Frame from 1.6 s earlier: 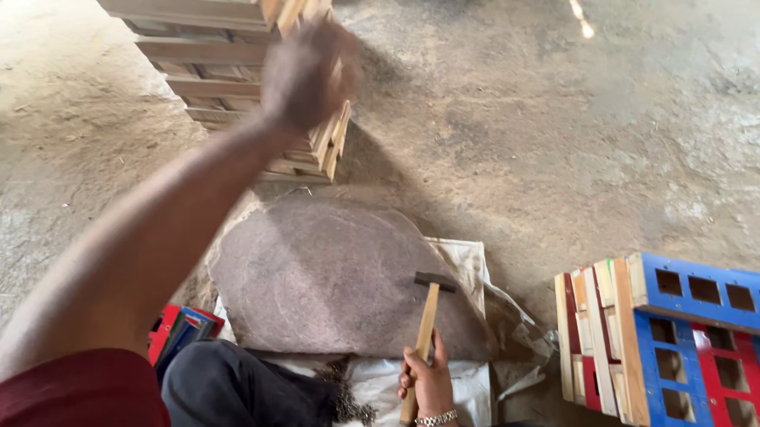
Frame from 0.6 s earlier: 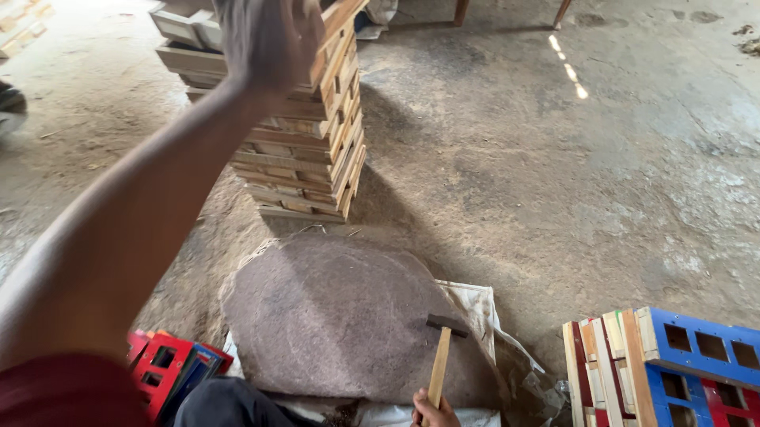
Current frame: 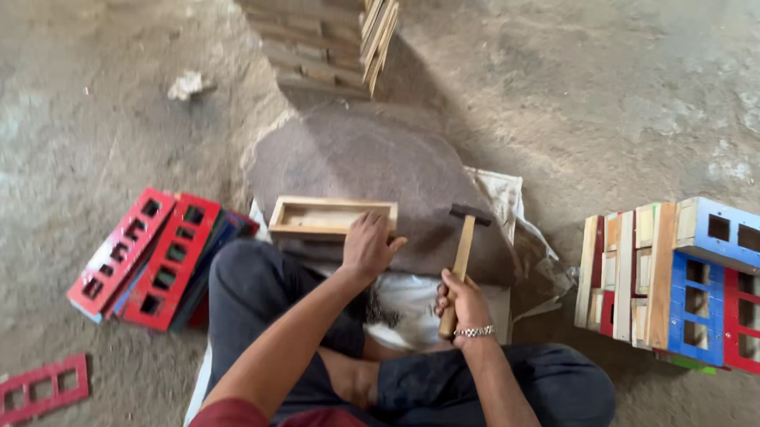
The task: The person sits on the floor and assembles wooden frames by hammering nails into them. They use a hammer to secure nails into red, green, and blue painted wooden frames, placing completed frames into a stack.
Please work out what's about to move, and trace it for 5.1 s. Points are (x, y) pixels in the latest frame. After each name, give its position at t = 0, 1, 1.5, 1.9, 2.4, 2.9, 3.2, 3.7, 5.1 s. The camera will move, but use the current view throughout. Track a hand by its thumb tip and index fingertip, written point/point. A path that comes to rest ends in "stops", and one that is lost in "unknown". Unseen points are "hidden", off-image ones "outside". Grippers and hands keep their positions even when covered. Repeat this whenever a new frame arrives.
hammer with wooden handle: (462, 253) (459, 271) (451, 215) (430, 229) (434, 261) (368, 247) (357, 254) (457, 251) (458, 254)
unpainted wooden box frame: (332, 218) (364, 231) (362, 220) (362, 222) (362, 217) (400, 214) (413, 207) (392, 220) (372, 223)
red panel with cutouts: (172, 261) (172, 261) (172, 261) (172, 261) (172, 261) (172, 261) (172, 261) (172, 261) (333, 202)
left hand: (408, 238)/(389, 228) (366, 232)/(370, 216) (368, 215)/(367, 206) (365, 216)/(364, 207) (319, 240)/(310, 225) (369, 242)/(357, 219) (367, 244)/(357, 220) (344, 234)/(343, 236) (346, 231)/(342, 207)
right hand: (444, 272)/(445, 277) (448, 290)/(454, 289) (465, 273)/(503, 233) (437, 275)/(464, 241) (430, 299)/(463, 269) (408, 304)/(431, 266) (390, 298)/(404, 259) (463, 276)/(496, 243) (454, 281)/(478, 262)

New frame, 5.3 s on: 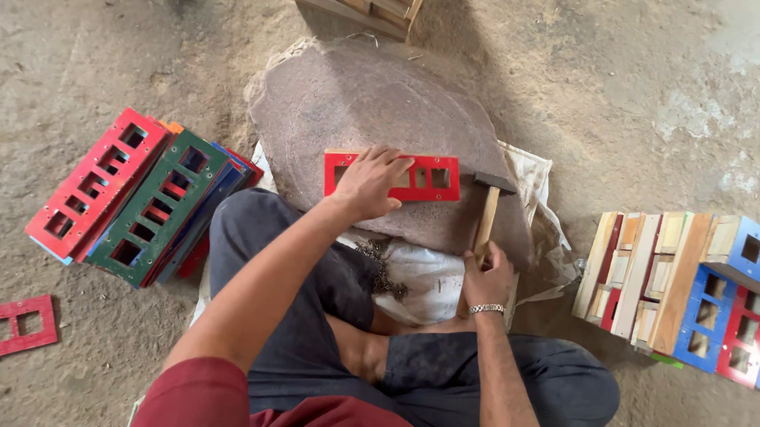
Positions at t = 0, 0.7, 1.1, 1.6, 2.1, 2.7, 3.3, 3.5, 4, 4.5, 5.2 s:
hammer with wooden handle: (486, 223) (469, 222) (469, 222) (469, 222) (469, 222) (469, 222) (484, 239) (487, 239) (492, 236) (493, 229) (502, 213)
unpainted wooden box frame: (392, 177) (366, 182) (362, 181) (382, 172) (383, 173) (371, 170) stops
red panel with cutouts: (392, 177) (365, 177) (359, 176) (380, 165) (382, 166) (376, 166) stops
left hand: (399, 205)/(410, 153) (335, 200)/(300, 152) (302, 185)/(313, 139) (340, 193)/(310, 129) (347, 197)/(322, 162) (387, 285)/(395, 269) (387, 278)/(387, 273) (392, 278)/(391, 275) (405, 230)/(407, 226) (418, 153)/(421, 146) (423, 165)/(424, 161)
right hand: (468, 252)/(491, 239) (394, 231)/(440, 183) (420, 216)/(422, 153) (429, 215)/(468, 144) (419, 216)/(466, 154) (455, 281)/(497, 246) (447, 266)/(484, 239) (446, 268)/(482, 241) (445, 270)/(479, 240) (442, 277)/(484, 244) (470, 253)/(459, 246)

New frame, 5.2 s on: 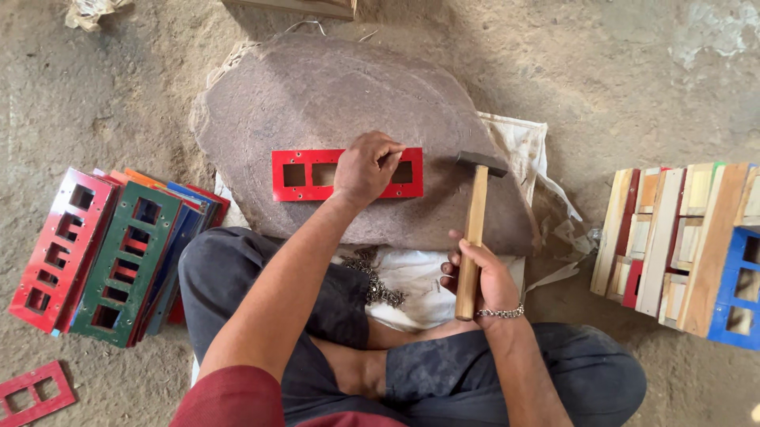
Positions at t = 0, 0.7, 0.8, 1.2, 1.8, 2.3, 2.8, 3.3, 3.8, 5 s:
hammer with wooden handle: (475, 216) (431, 208) (429, 205) (423, 197) (420, 200) (621, 336) (429, 200) (416, 199) (479, 240) (484, 249)
unpainted wooden box frame: (332, 177) (332, 177) (332, 177) (332, 177) (332, 177) (332, 177) (332, 177) (332, 177) (353, 177) (380, 175)
red panel with cutouts: (335, 173) (335, 173) (335, 173) (335, 173) (335, 173) (335, 173) (335, 173) (335, 173) (354, 172) (379, 169)
left hand: (399, 154)/(400, 150) (400, 151)/(404, 136) (400, 152)/(399, 127) (402, 151)/(394, 122) (403, 151)/(393, 120) (388, 148)/(383, 126) (390, 151)/(384, 131) (391, 152)/(385, 132) (327, 192)/(318, 130) (375, 275)/(378, 271)
right hand: (464, 244)/(454, 235) (437, 254)/(464, 214) (437, 251)/(461, 210) (434, 246)/(458, 203) (433, 247)/(455, 204) (587, 288)/(644, 266) (442, 235)/(468, 215) (430, 235)/(455, 217) (479, 248)/(475, 236) (479, 235)/(473, 232)

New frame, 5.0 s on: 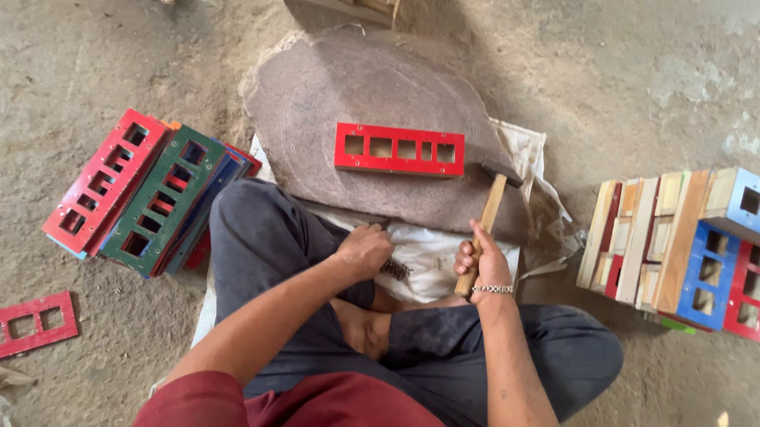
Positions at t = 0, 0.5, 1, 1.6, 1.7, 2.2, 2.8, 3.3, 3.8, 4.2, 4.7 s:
hammer with wooden handle: (488, 217) (491, 218) (490, 216) (489, 214) (490, 214) (491, 221) (499, 214) (442, 210) (425, 187) (410, 168) (401, 174)
left hand: (378, 258)/(380, 256) (383, 266)/(390, 251) (391, 254)/(390, 256) (381, 190)/(363, 194) (373, 175)/(356, 176) (357, 124)/(357, 120) (363, 134)/(367, 131) (366, 134)/(371, 133) (370, 134)/(372, 132) (368, 137)/(364, 114) (367, 139)/(358, 107)
right hand: (478, 226)/(473, 225) (480, 228)/(471, 224) (478, 228)/(471, 224) (478, 229)/(472, 225) (479, 229)/(474, 226) (480, 233)/(474, 228) (477, 243)/(483, 232) (426, 253)/(433, 236) (414, 230)/(436, 203) (405, 209)/(431, 179) (402, 213)/(422, 179)

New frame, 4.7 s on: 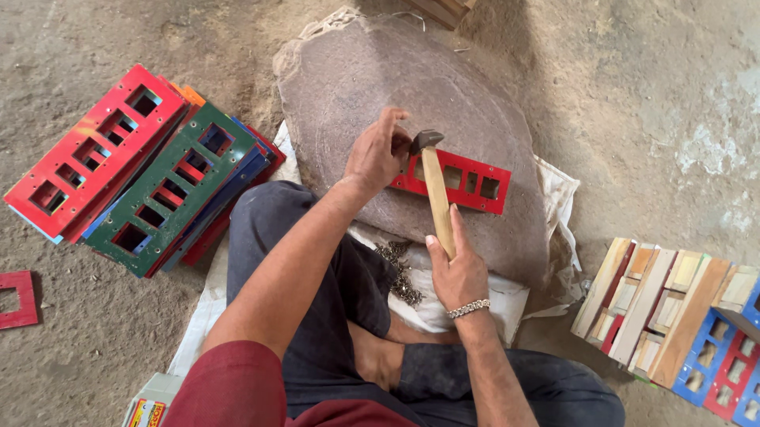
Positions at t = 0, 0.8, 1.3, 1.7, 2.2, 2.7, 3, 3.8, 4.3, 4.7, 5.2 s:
hammer with wooden handle: (437, 198) (448, 191) (461, 182) (562, 263) (433, 192) (470, 210) (550, 243) (522, 253) (521, 247) (477, 227) (475, 223)
unpainted wooden box frame: (449, 180) (449, 180) (449, 180) (449, 180) (449, 180) (449, 180) (437, 173) (405, 162) (429, 176) stops
red panel with cutouts: (446, 177) (446, 177) (446, 177) (446, 177) (446, 177) (446, 177) (437, 167) (406, 156) (429, 195) stops
left hand: (404, 148)/(405, 114) (405, 145)/(400, 116) (400, 141)/(394, 111) (394, 132)/(390, 109) (392, 138)/(389, 118) (411, 155)/(409, 124) (405, 185)/(423, 131) (400, 177)/(420, 143) (424, 207)/(408, 167) (427, 203)/(412, 166) (428, 203)/(413, 168)
right hand: (431, 240)/(457, 207) (436, 236)/(466, 203) (451, 238)/(482, 205) (489, 262)/(502, 238) (436, 228)/(464, 208) (446, 256)/(468, 243) (515, 278)/(528, 271) (500, 265)/(499, 268) (495, 273)/(507, 265) (465, 277)/(498, 240) (463, 273)/(496, 236)

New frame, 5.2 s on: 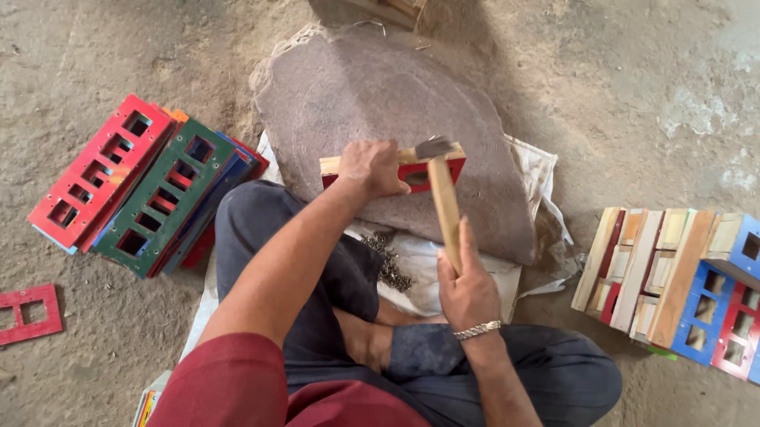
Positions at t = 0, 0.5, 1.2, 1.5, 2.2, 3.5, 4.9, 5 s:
hammer with wooden handle: (445, 202) (491, 223) (490, 231) (465, 231) (484, 233) (468, 225) (454, 199) (461, 195)
unpainted wooden box frame: (398, 158) (391, 155) (375, 178) stops
red panel with cutouts: (403, 177) (390, 148) (379, 172) stops
left hand: (407, 192)/(390, 162) (403, 178)/(392, 130) (390, 279)/(398, 266) (387, 271)/(391, 270) (410, 214)/(414, 208) (419, 163)/(422, 159) (420, 159)/(412, 134) (419, 159)/(411, 134)
right hand: (439, 250)/(467, 211) (473, 260)/(499, 234) (472, 254)/(491, 234) (453, 259)/(476, 236) (466, 259)/(485, 233) (454, 265)/(483, 238) (443, 244)/(472, 213) (445, 241)/(476, 210)

